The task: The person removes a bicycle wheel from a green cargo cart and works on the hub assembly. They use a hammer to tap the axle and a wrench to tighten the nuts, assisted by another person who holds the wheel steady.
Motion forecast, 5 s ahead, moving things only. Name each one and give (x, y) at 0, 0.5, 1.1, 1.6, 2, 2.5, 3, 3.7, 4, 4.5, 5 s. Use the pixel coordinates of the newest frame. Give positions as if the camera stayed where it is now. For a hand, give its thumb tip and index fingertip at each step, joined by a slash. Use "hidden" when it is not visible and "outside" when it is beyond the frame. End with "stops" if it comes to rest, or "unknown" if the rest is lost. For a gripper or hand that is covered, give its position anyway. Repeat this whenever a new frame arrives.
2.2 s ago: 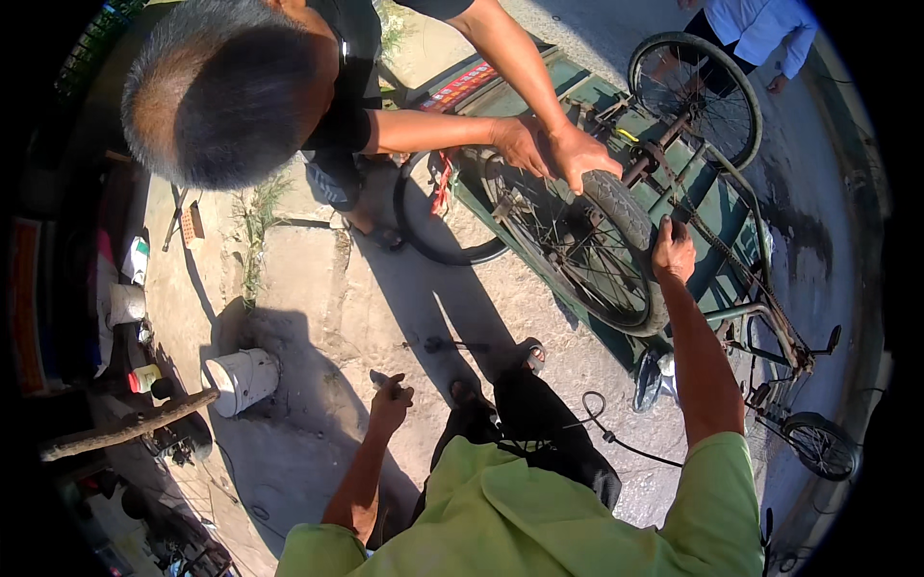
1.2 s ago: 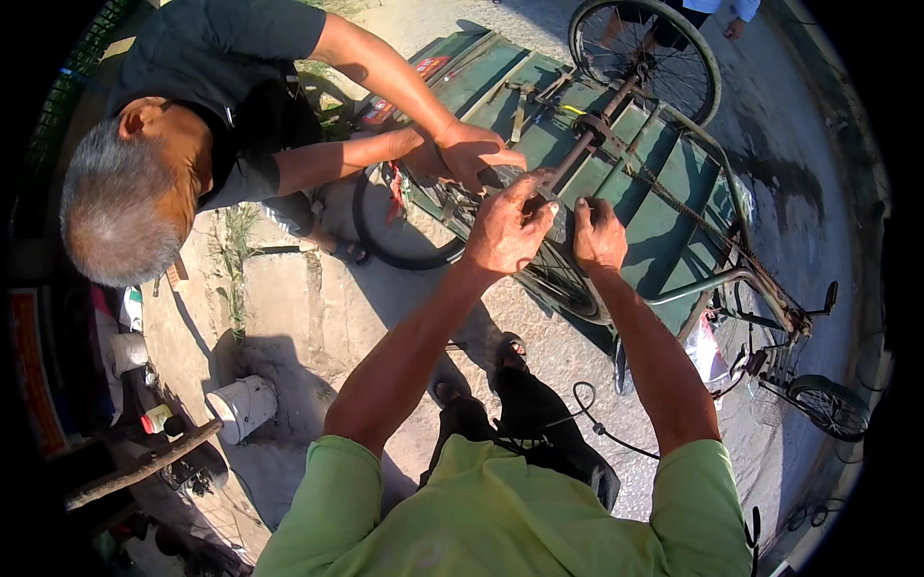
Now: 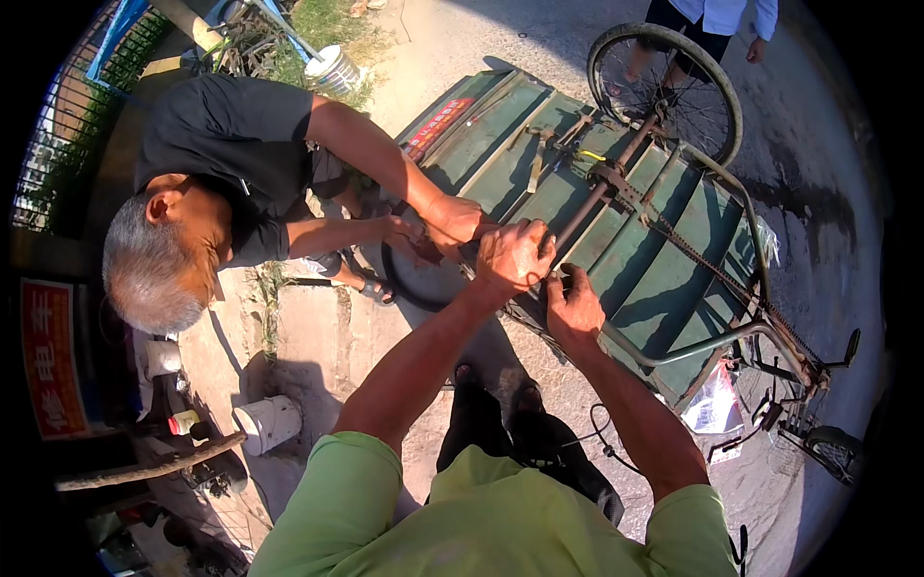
spoked cart wheel with worn tire: (505, 274) (497, 287) (492, 293) (486, 305) (501, 302) (498, 296) (502, 289) (505, 306) (501, 313) stops

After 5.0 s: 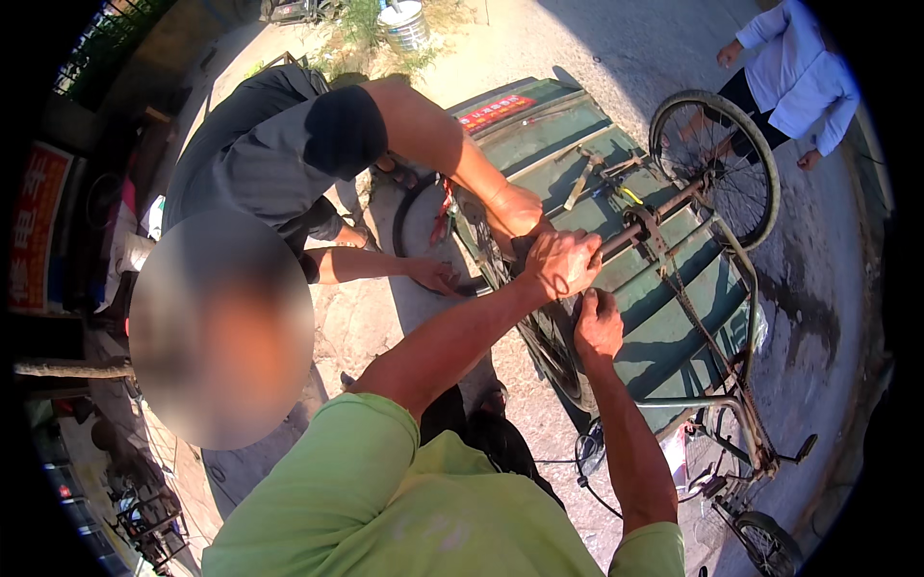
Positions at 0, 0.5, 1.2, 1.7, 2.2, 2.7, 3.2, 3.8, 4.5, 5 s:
spoked cart wheel with worn tire: (540, 309) (540, 305) (548, 312) (553, 312) (545, 316) (511, 314) (491, 315) (467, 334) (479, 339) (522, 305)
left hand: (598, 256)/(590, 248) (598, 253)/(588, 248) (595, 251)/(585, 245) (595, 250)/(583, 246) (594, 248)/(584, 240) (388, 408)/(386, 410) (304, 469)/(301, 458) (318, 445)/(319, 446) (292, 470)/(289, 473) (304, 467)/(307, 470)

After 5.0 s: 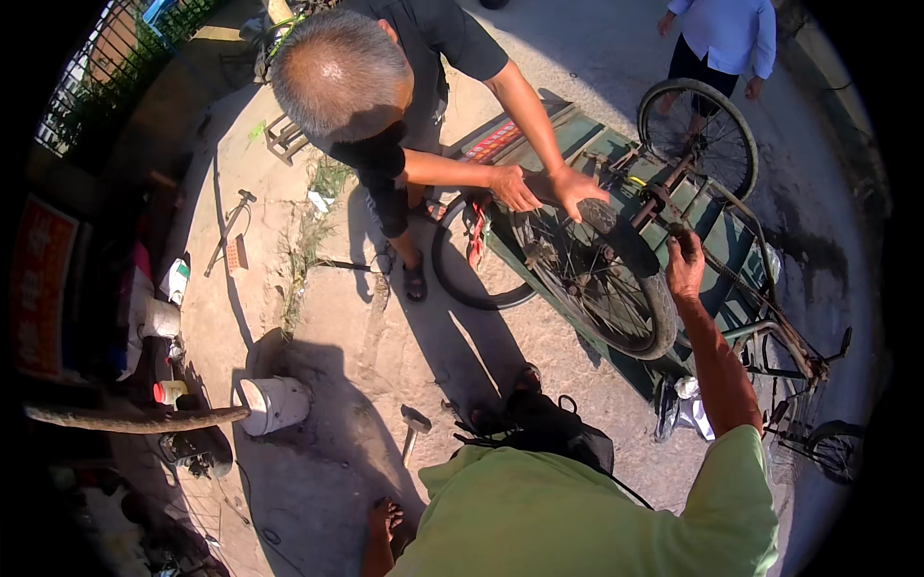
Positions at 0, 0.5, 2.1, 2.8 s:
left hand: (389, 499)/(391, 502) (418, 388)/(416, 388) (405, 430)/(404, 429) (406, 454)/(405, 455)
right hand: (673, 240)/(674, 228) (643, 233)/(648, 232) (642, 233)/(652, 230) (628, 221)/(642, 218)

